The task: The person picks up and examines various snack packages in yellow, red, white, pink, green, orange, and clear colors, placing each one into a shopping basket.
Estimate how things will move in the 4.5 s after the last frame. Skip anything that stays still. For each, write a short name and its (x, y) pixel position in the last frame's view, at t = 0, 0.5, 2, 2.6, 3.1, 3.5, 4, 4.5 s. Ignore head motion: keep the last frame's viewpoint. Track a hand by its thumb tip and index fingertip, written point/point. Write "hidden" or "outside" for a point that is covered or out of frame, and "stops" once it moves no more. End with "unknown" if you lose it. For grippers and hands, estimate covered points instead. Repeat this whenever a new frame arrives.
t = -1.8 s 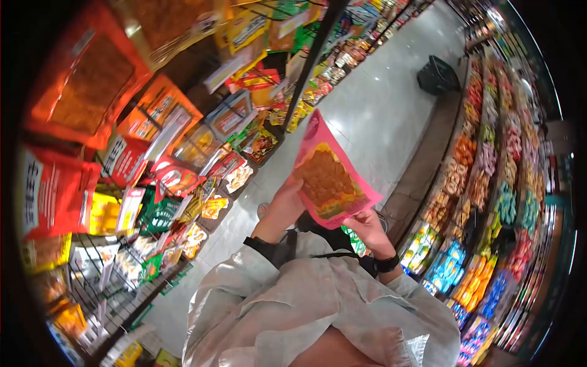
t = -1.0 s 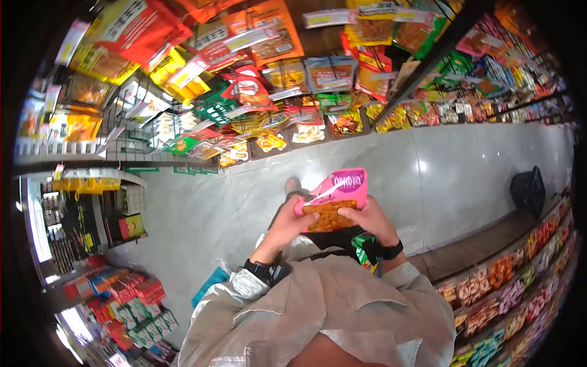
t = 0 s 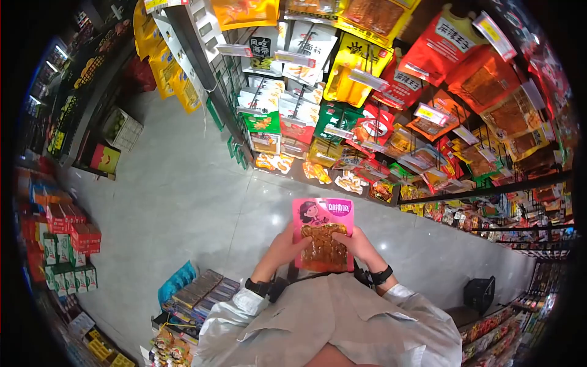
pink snack packet: (324, 235) (280, 172) (385, 265) (391, 284) (435, 255) (446, 251) (477, 251) (496, 224)
left hand: (310, 238)/(302, 222) (268, 167)/(261, 161) (348, 270)/(353, 263) (395, 279)/(400, 269) (443, 238)/(441, 233) (456, 237)/(454, 230) (484, 245)/(485, 236) (500, 220)/(499, 214)
right hand: (334, 236)/(330, 228) (307, 137)/(285, 145) (394, 260)/(385, 254) (398, 293)/(396, 285) (440, 266)/(438, 262) (452, 259)/(450, 255) (485, 258)/(482, 255) (505, 230)/(502, 228)

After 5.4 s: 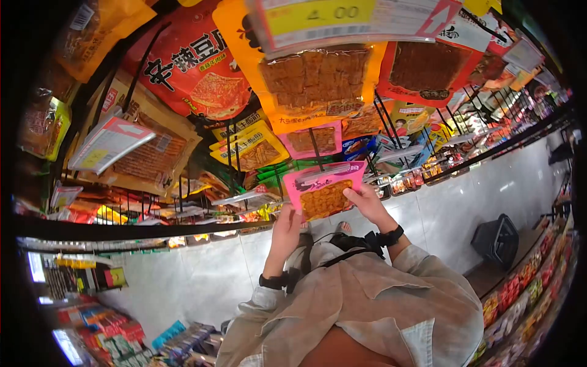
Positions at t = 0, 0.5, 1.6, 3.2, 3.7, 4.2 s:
pink snack packet: (325, 191) (318, 189) (307, 133) hidden hidden hidden
left hand: (299, 211)/(300, 212) (299, 208)/(299, 208) (288, 241)/(285, 236) (255, 332)/(256, 328) (212, 340)/(212, 338) (232, 330)/(231, 329)
right hand: (345, 190)/(341, 189) (343, 183)/(337, 180) (350, 221)/(347, 221) (191, 265)/(194, 265) (173, 272)/(175, 272) (163, 324)/(164, 323)

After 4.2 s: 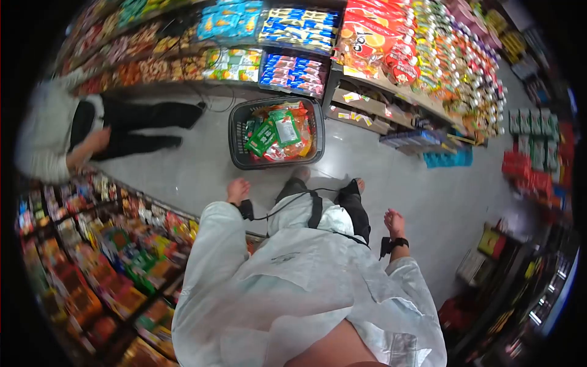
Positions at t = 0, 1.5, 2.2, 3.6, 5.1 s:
green snack packet with clear window: (285, 128) (285, 128) (279, 127) (355, 336) (277, 315)
left hand: (242, 178)/(244, 180) (398, 214)/(396, 218) (453, 201)/(457, 198) (380, 352)/(362, 345) (295, 321)/(290, 317)
right hand: (390, 210)/(388, 210) (277, 169)/(281, 166) (277, 146)/(273, 144) (369, 321)/(366, 324) (283, 325)/(273, 323)

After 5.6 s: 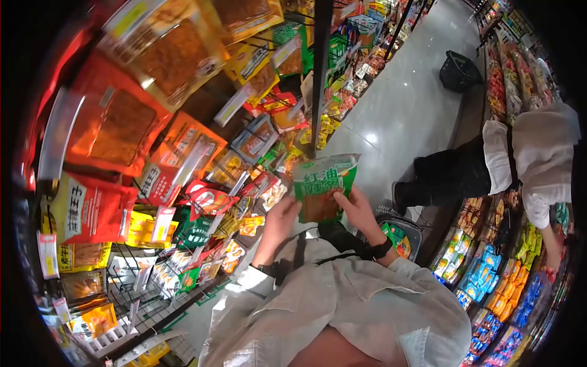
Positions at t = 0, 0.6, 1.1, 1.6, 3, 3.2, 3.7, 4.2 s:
green snack packet with clear window: (324, 189) (358, 120) (345, 69) (324, 57) (302, 55) stops
left hand: (298, 209)/(297, 205) (314, 133)/(316, 131) (300, 68)/(303, 69) (314, 44)/(309, 38) (282, 34)/(283, 37) (289, 37)/(286, 38) (284, 150)/(290, 148) (271, 281)/(275, 284)
right hand: (337, 196)/(333, 191) (369, 110)/(364, 109) (353, 58)/(349, 57) (334, 47)/(326, 45) (328, 54)/(325, 47) (342, 72)/(340, 70) (371, 178)/(369, 179) (373, 234)/(374, 230)

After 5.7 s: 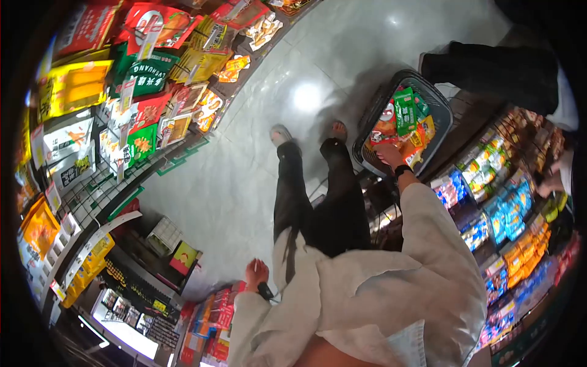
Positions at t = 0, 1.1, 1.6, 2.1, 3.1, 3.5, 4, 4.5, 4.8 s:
red snack packet with white duck label: (383, 138) (392, 152) (326, 156) (207, 287) (208, 276) (235, 246) (281, 200) (192, 112) (133, 115)
left hand: (250, 262)/(253, 259) (267, 281)/(269, 278) (244, 230)/(246, 227) (201, 296)/(194, 280) (210, 300)/(204, 283) (232, 280)/(231, 258) (261, 246)/(268, 223) (161, 174)/(182, 147) (118, 162)/(130, 144)
right hand: (375, 150)/(377, 151) (399, 145)/(403, 140) (331, 169)/(324, 148) (208, 289)/(199, 269) (238, 286)/(222, 262) (275, 260)/(258, 228) (317, 217)/(300, 180) (229, 131)/(228, 98) (152, 114)/(161, 97)

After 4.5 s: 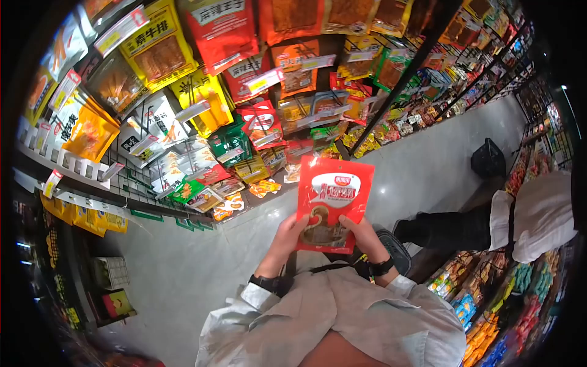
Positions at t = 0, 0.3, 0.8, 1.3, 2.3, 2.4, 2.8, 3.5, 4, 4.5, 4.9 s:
red snack packet with white duck label: (332, 204) (298, 185) (287, 175) (326, 191) (253, 184) (254, 175) (269, 155) (264, 149) (264, 148) (263, 147) (265, 136)
left hand: (307, 216)/(314, 213) (270, 195)/(281, 193) (262, 188)/(268, 186) (339, 220)/(324, 194) (249, 189)/(250, 186) (248, 180)/(249, 178) (256, 161)/(258, 162) (255, 153)/(256, 156) (259, 151)/(260, 151) (258, 151)/(260, 150) (257, 143)/(261, 146)
right hand: (342, 216)/(337, 207) (311, 192)/(308, 188) (299, 183)/(297, 178) (327, 222)/(323, 213) (316, 214)/(312, 209) (315, 209)/(311, 206) (317, 200)/(315, 196) (326, 170)/(323, 167) (340, 160)/(336, 158) (329, 167)/(327, 164) (324, 171)/(323, 169)

